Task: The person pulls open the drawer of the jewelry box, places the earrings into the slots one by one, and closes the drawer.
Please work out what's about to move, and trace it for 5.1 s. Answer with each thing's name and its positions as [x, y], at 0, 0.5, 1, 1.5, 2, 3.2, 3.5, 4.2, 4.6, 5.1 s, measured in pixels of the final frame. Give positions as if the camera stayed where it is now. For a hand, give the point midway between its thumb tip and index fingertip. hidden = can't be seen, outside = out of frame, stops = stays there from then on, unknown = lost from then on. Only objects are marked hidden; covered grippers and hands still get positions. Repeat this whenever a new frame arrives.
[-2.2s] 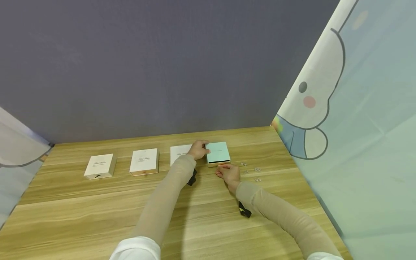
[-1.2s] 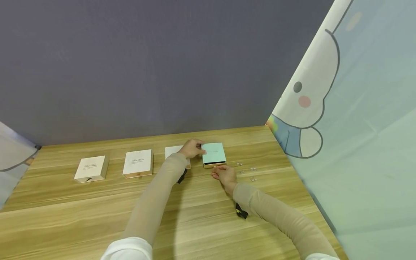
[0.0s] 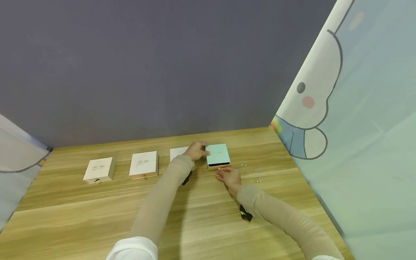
right hand: [217, 173] [217, 174] [218, 175] [219, 180] [220, 184] [220, 188] [220, 189] [232, 187] [247, 167] [248, 163]

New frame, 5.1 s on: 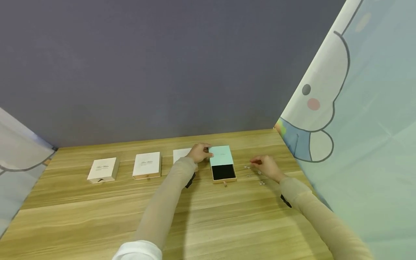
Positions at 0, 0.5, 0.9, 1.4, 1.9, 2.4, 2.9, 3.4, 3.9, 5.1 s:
small silver stud earring: [249, 168] [249, 168] [248, 167] [248, 167] [248, 167] [248, 165] [247, 162] [243, 158] [236, 160] [222, 167]
right hand: [252, 165] [250, 169] [249, 170] [249, 170] [249, 170] [249, 169] [249, 164] [245, 161] [237, 162] [222, 171]

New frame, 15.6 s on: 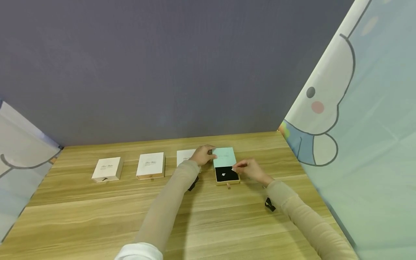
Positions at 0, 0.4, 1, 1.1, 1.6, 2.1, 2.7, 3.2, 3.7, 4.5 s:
right hand: [233, 172] [231, 176] [230, 178] [230, 178] [229, 178] [230, 177] [231, 176] [232, 182] [226, 188] [226, 183]

